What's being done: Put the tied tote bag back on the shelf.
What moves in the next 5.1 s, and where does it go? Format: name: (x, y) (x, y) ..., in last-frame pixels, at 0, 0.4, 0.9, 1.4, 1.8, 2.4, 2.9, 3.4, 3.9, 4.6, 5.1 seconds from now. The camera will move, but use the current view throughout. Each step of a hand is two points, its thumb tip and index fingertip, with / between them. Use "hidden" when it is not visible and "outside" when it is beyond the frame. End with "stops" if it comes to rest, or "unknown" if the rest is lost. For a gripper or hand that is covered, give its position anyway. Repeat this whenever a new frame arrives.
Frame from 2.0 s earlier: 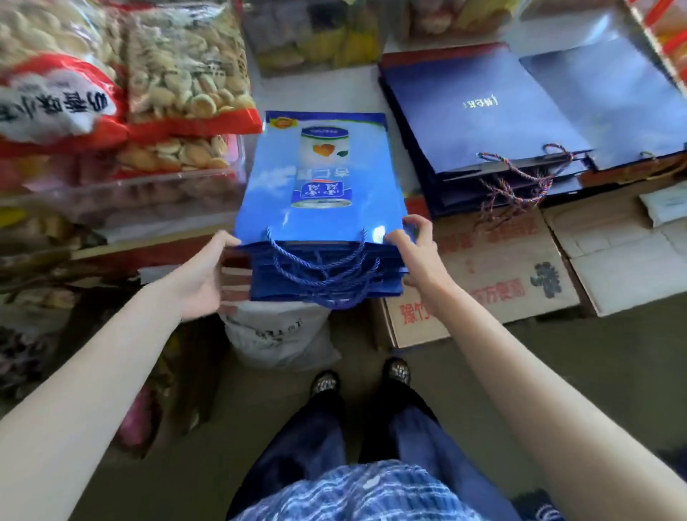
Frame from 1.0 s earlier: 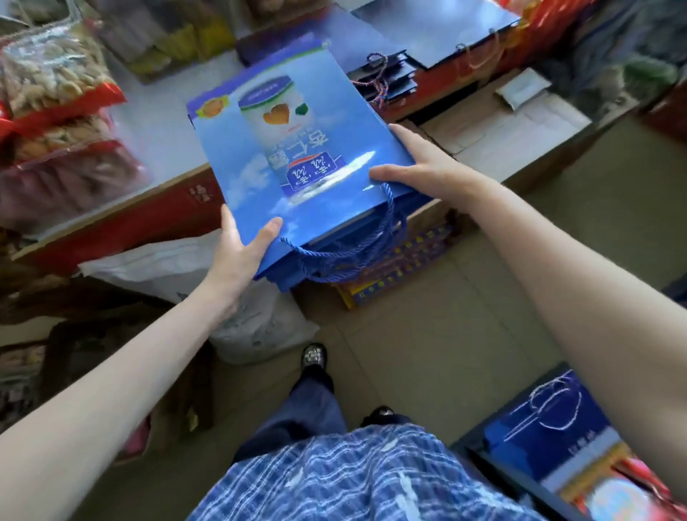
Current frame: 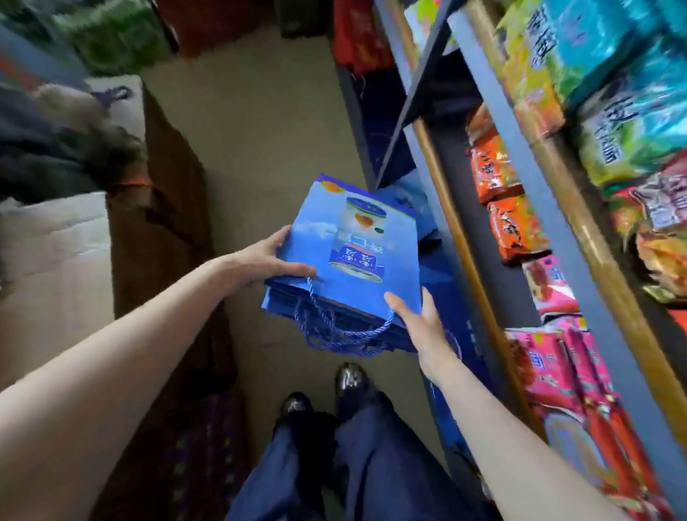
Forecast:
stack of light blue gift bags: (352, 258) (389, 220) (404, 207) (411, 207) (411, 202) (413, 207) (406, 203) (408, 203) (411, 206) (412, 206) (408, 197)
left hand: (322, 274)/(308, 237) (365, 219)/(367, 189) (389, 172)/(392, 179) (389, 182)/(389, 193) (390, 181)/(389, 189) (391, 182)/(385, 183) (382, 179)/(379, 183) (381, 177)/(381, 181) (386, 190)/(394, 209) (402, 172)/(394, 171) (362, 187)/(356, 191)
right hand: (381, 286)/(412, 277) (395, 250)/(423, 255) (420, 219)/(423, 221) (414, 220)/(425, 228) (386, 231)/(405, 199) (396, 239)/(402, 214) (395, 239)/(399, 211) (395, 223)/(406, 210) (383, 225)/(418, 211) (389, 224)/(420, 208) (383, 227)/(393, 212)

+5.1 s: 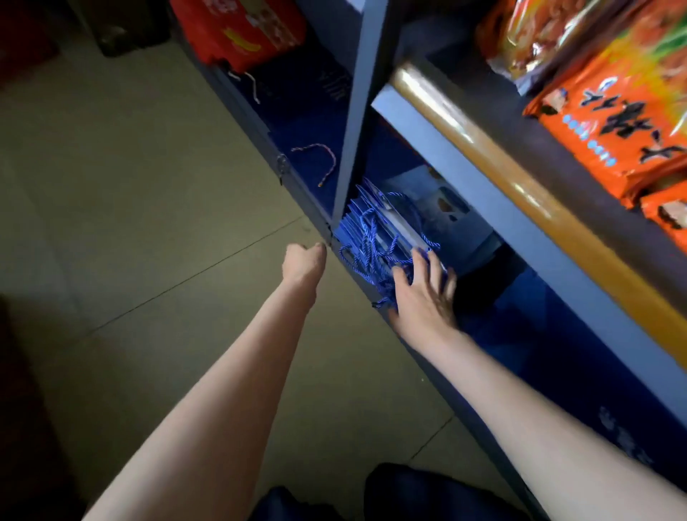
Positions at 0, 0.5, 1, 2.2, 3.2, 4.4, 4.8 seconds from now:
stack of light blue gift bags: (413, 231) (399, 224) stops
stack of navy gift bags with striped handles: (261, 217) (261, 217) (261, 217) hidden outside hidden outside

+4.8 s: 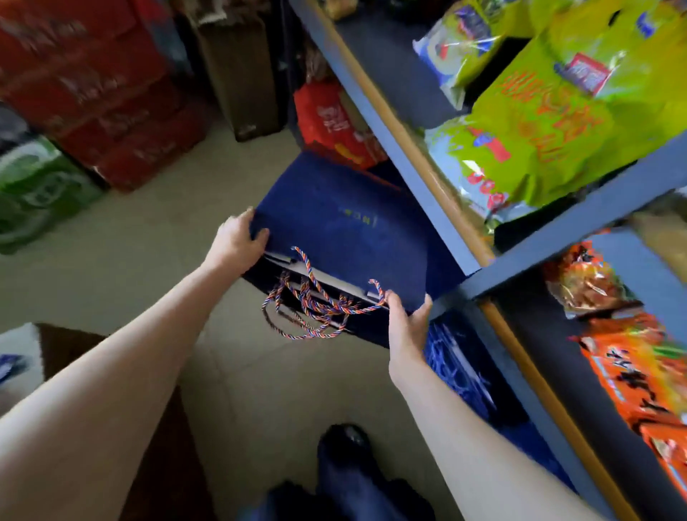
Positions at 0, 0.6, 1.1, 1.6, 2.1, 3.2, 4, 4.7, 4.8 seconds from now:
stack of navy gift bags with striped handles: (343, 236) (395, 251) (395, 259) (405, 262) (414, 257) (419, 254) (415, 251) (408, 265) (408, 265)
left hand: (261, 231)/(255, 222) (355, 236)/(352, 223) (353, 254)/(352, 243) (365, 244)/(364, 230) (375, 229)/(375, 235) (383, 224)/(369, 224) (358, 227)/(350, 223) outside unknown
right hand: (387, 291)/(416, 289) (384, 283)/(404, 288) (369, 311)/(394, 279) (366, 302)/(390, 277) (376, 292)/(408, 262) (389, 292)/(414, 263) (386, 287)/(403, 259) outside unknown

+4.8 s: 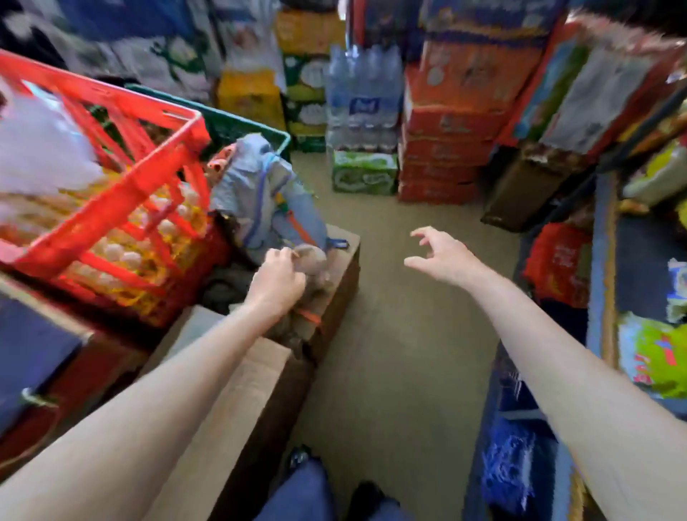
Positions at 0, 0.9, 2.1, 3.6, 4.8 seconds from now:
navy Milk Deluxe bag with yellow handles: (27, 360) outside (314, 291) (541, 255) (563, 332)
left hand: (296, 273)/(292, 259) outside (258, 353)/(248, 336) (550, 214)/(541, 213) (526, 286)/(542, 287)
right hand: (402, 260)/(408, 235) (76, 457)/(107, 421) (383, 305)/(421, 292) (537, 258)/(541, 274) (523, 318)/(539, 320)

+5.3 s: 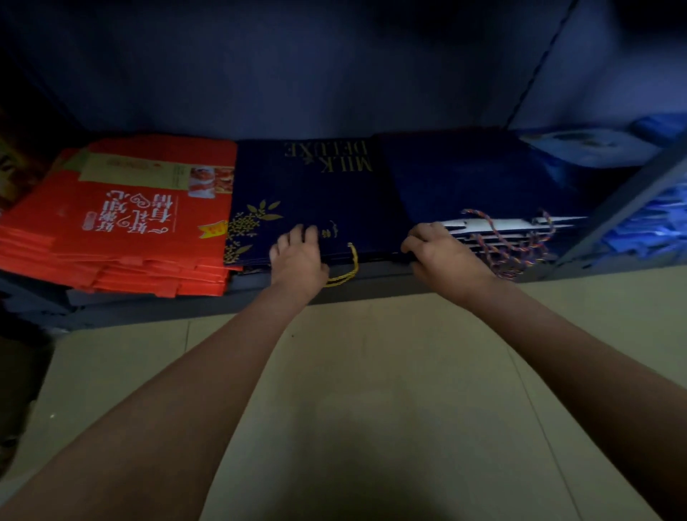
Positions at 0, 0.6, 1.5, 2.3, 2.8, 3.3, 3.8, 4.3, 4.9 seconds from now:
stack of light blue gift bags: (639, 188) (639, 188) (639, 188) (647, 179) (655, 178) (656, 187) (677, 176) (634, 185) (619, 186)
left hand: (323, 261)/(311, 221) (452, 249)/(451, 199) (610, 263)/(625, 223) (588, 256)/(648, 231) (613, 265)/(657, 239) (610, 254)/(643, 234) outside (686, 132)/(653, 145) (670, 188)/(654, 183)
right hand: (418, 257)/(405, 242) (521, 258)/(528, 208) (681, 282)/outside (652, 256)/(668, 225) outside outside outside outside outside

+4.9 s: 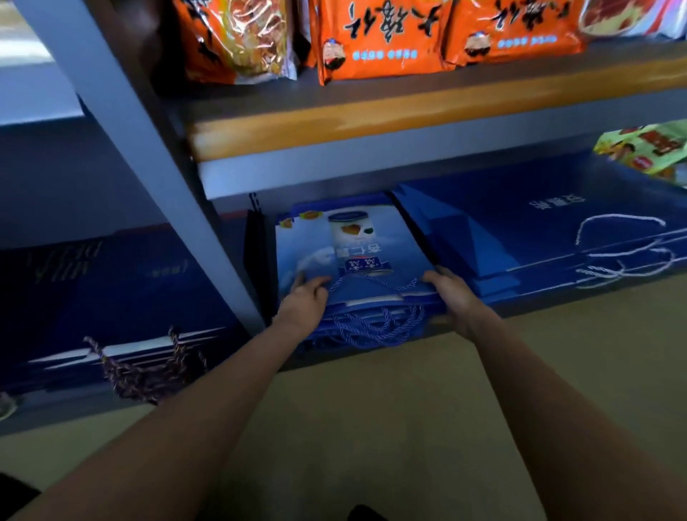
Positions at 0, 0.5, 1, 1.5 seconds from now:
stack of light blue gift bags: (354, 263) (334, 266) stops
left hand: (318, 285)/(326, 275) (301, 299)/(303, 286) (314, 344)/(329, 276) (300, 330)/(316, 258)
right hand: (417, 277)/(423, 270) (384, 259)/(389, 259) (395, 267)/(396, 253) (392, 247)/(403, 246)

